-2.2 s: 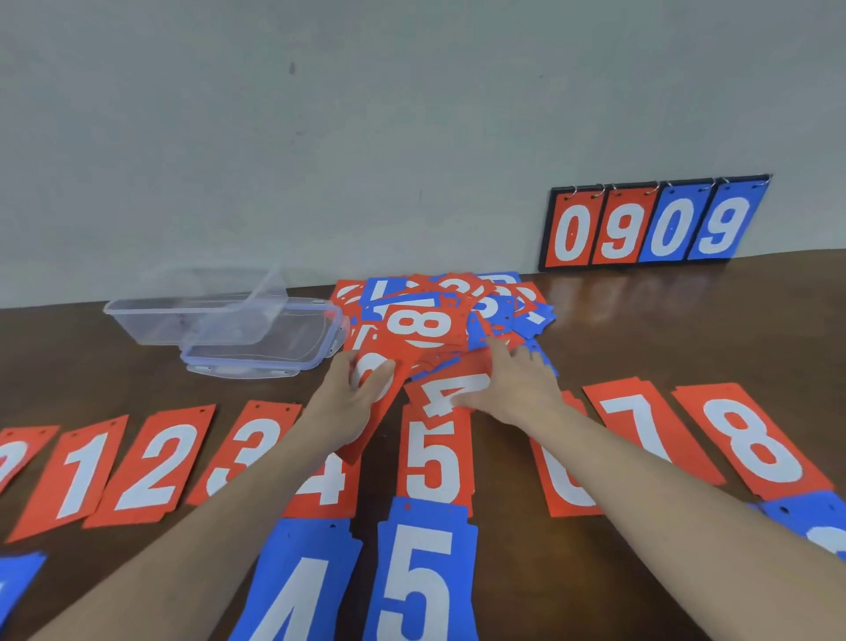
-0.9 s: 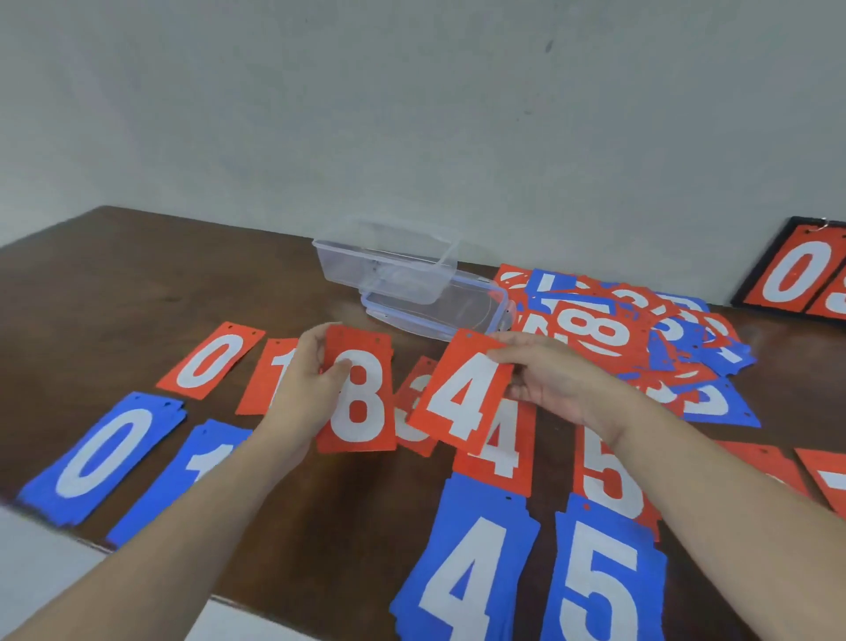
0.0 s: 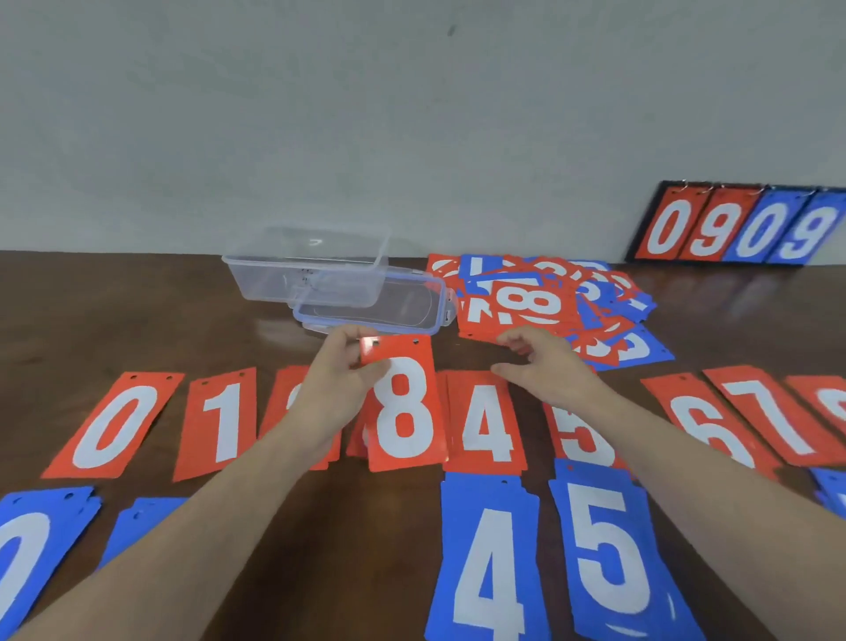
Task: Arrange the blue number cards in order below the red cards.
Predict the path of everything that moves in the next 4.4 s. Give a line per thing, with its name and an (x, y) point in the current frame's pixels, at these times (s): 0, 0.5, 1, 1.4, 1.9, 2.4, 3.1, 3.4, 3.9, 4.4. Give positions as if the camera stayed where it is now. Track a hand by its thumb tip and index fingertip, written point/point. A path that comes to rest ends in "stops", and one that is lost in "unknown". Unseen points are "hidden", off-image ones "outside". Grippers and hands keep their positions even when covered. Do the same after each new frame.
red number 8 card: (403, 403) (601, 416) outside outside outside stops
red number 8 card: (529, 300) (529, 300) (529, 300) (529, 300) (529, 300) (529, 300) (533, 303) (532, 304) (536, 300) (551, 303)
blue number 2 card: hidden hidden hidden hidden hidden hidden (603, 290) (594, 293) (609, 294) (630, 291)
left hand: (388, 358)/(378, 337) (578, 360)/(578, 332) outside outside (811, 362)/(818, 357) (614, 320)/(618, 312) (553, 318)/(540, 286) (553, 315)/(539, 284) (561, 312)/(541, 284) (581, 317)/(554, 287)
right hand: (491, 364)/(495, 342) (736, 378)/(725, 373) outside outside outside (728, 339)/(723, 335) (619, 297)/(606, 286) (597, 303)/(591, 285) (617, 309)/(615, 284) (640, 295)/(645, 281)

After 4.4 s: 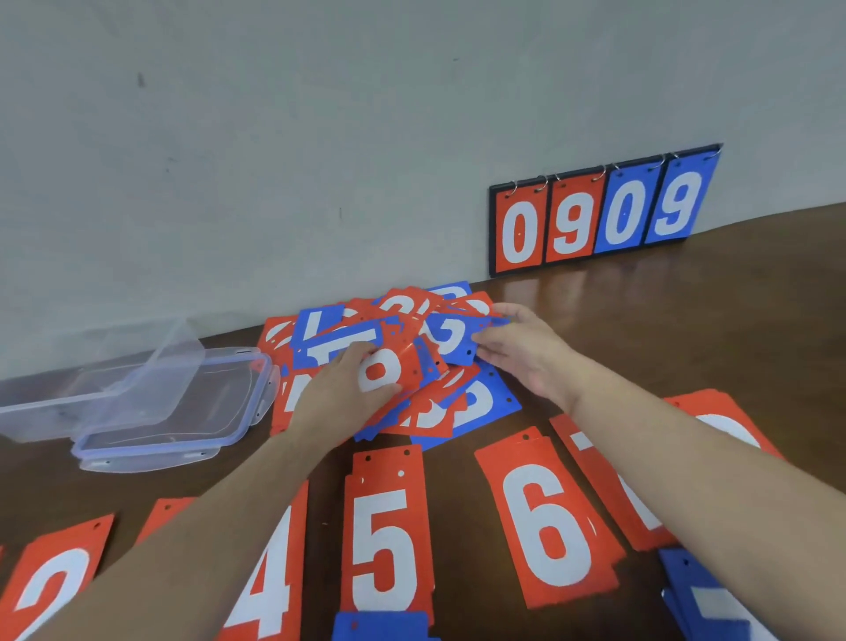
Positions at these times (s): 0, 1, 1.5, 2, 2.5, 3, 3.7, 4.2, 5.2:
red number 8 card: (370, 369) (219, 494) outside outside outside outside outside outside (723, 456)
blue number 2 card: (457, 334) (419, 420) (156, 585) outside outside stops
left hand: (401, 382)/(373, 347) (219, 447)/(221, 433) outside outside outside (270, 499)/(249, 475) (824, 538)/(821, 470) (750, 406)/(738, 370) (332, 389)/(333, 372)
right hand: (469, 336)/(482, 313) (437, 373)/(412, 356) (163, 507)/(152, 498) outside outside/(21, 613) (429, 503)/(418, 481) outside outside (468, 381)/(455, 375)

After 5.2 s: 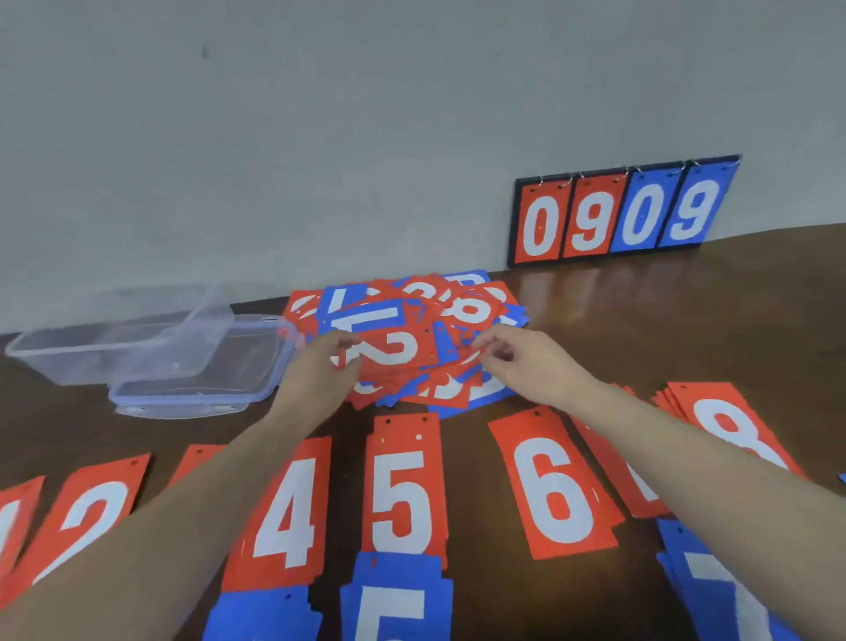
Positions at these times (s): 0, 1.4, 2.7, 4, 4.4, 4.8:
red number 2 card: (383, 348) (390, 338) (16, 546) hidden hidden hidden
red number 8 card: (468, 309) (527, 317) (275, 463) (718, 530) (762, 490) (715, 428)
left hand: (358, 356)/(359, 341) (401, 354)/(368, 317) (12, 527)/outside (475, 457)/(487, 408) (570, 442)/(580, 406) (552, 416)/(552, 383)
right hand: (486, 357)/(473, 351) (514, 312)/(530, 292) (263, 462)/(270, 386) (732, 491)/(716, 476) (792, 461)/(787, 445) (721, 417)/(728, 368)

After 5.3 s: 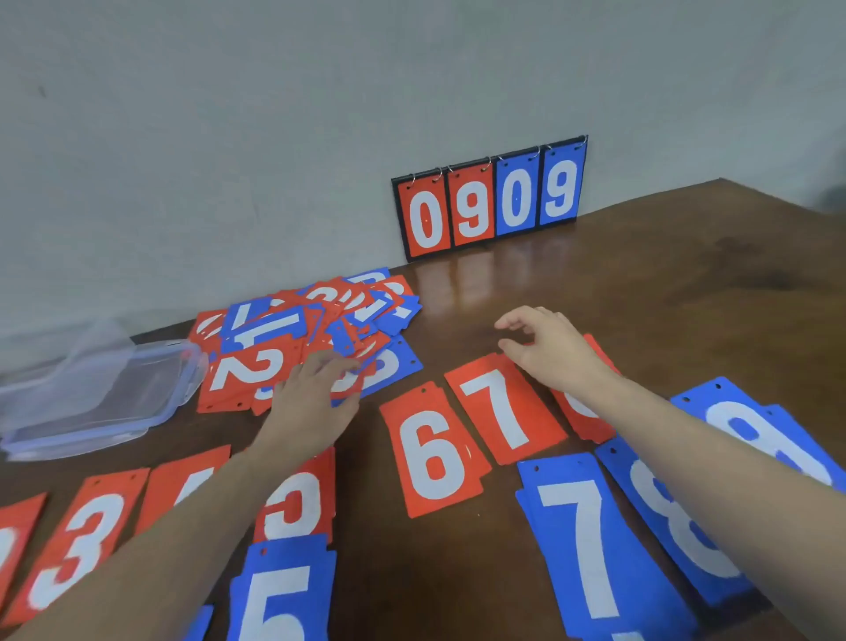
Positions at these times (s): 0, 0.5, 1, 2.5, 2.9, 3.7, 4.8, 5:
red number 2 card: (247, 370) (247, 370) (253, 370) (243, 370) (229, 386) (46, 551) outside outside
blue number 1 card: (267, 329) (267, 329) (267, 329) (324, 317) (325, 346) (202, 436) outside outside
left hand: (357, 394)/(360, 367) (252, 388)/(241, 363) (271, 373)/(255, 344) (266, 369)/(237, 345) (229, 352)/(211, 338) outside outside outside
right hand: (503, 344)/(495, 329) (373, 350)/(363, 348) (332, 326)/(311, 323) (348, 334)/(340, 287) (342, 336)/(338, 337) (212, 465)/(236, 361) outside outside

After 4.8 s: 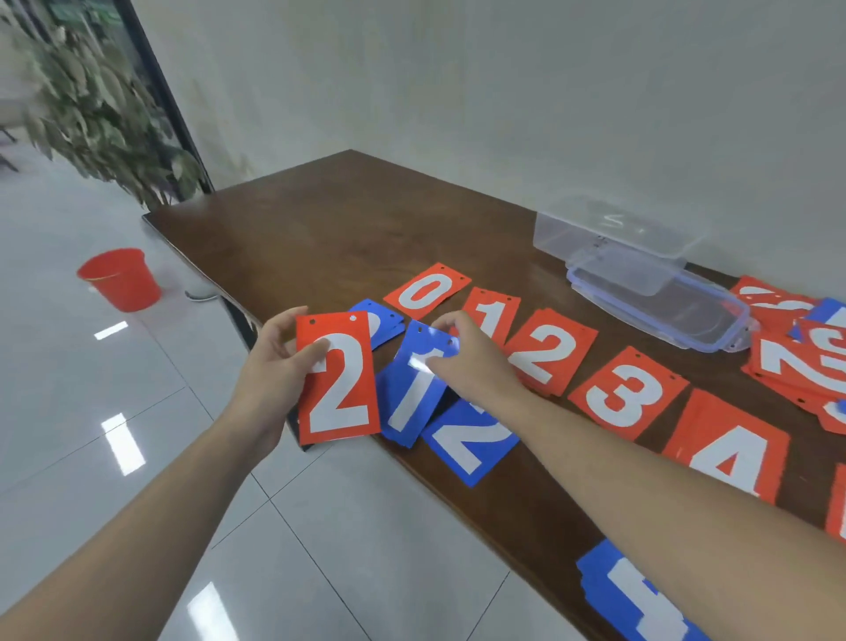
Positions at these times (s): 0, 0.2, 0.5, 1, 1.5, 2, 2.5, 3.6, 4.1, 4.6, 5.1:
red number 2 card: (337, 378) (354, 379) (432, 372) (550, 341) (556, 352) stops
blue number 1 card: (416, 381) (419, 410) stops
red number 2 card: (791, 362) (791, 362) (791, 362) (791, 362) (791, 362) (791, 362) (826, 377) outside outside (685, 409) (516, 350)
blue number 2 card: hidden hidden hidden hidden outside outside outside outside outside outside (720, 419)
left hand: (326, 337)/(308, 310) (344, 334)/(328, 308) (431, 326)/(421, 296) (561, 305)/(555, 268) (625, 331)/(639, 312) (830, 385)/(838, 363) outside outside outside (717, 374)/(702, 353) (516, 323)/(505, 295)
right hand: (433, 357)/(434, 331) (433, 363)/(440, 326) (532, 353)/(528, 338) (683, 375)/(679, 361) (803, 418)/(800, 403) outside outside outside outside outside (723, 423)/(780, 361)

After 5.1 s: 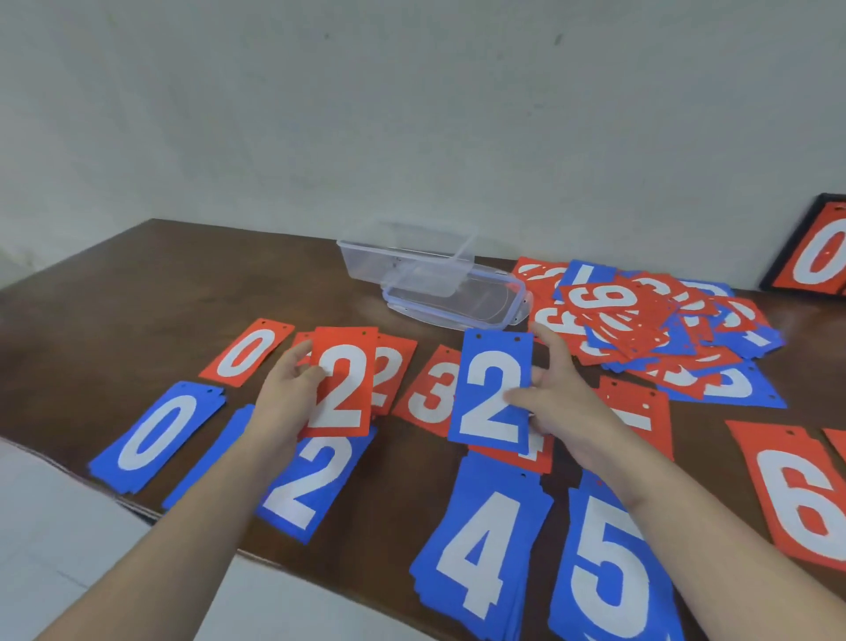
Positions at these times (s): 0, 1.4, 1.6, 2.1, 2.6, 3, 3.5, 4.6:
red number 2 card: (338, 383) (373, 370) stops
blue number 2 card: (493, 390) (322, 472) stops
red number 6 card: (601, 296) (601, 296) (601, 296) (601, 296) (599, 300) (600, 321) (596, 339) (584, 346)
blue number 1 card: hidden hidden (748, 341) (748, 341) (748, 341) (771, 336) (783, 344) (733, 385)
left hand: (319, 362)/(307, 337) (275, 384)/(285, 366) (371, 354)/(383, 339) (585, 332)/(591, 324) (603, 318)/(603, 292) (622, 316)/(615, 295) (642, 337)/(622, 300) (617, 350)/(576, 282)
right hand: (495, 392)/(521, 328) (379, 417)/(375, 383) (473, 380)/(469, 357) (723, 394)/(721, 379) (753, 354)/(745, 332) (774, 354)/(778, 344) (787, 356)/(810, 337) (759, 380)/(752, 375)

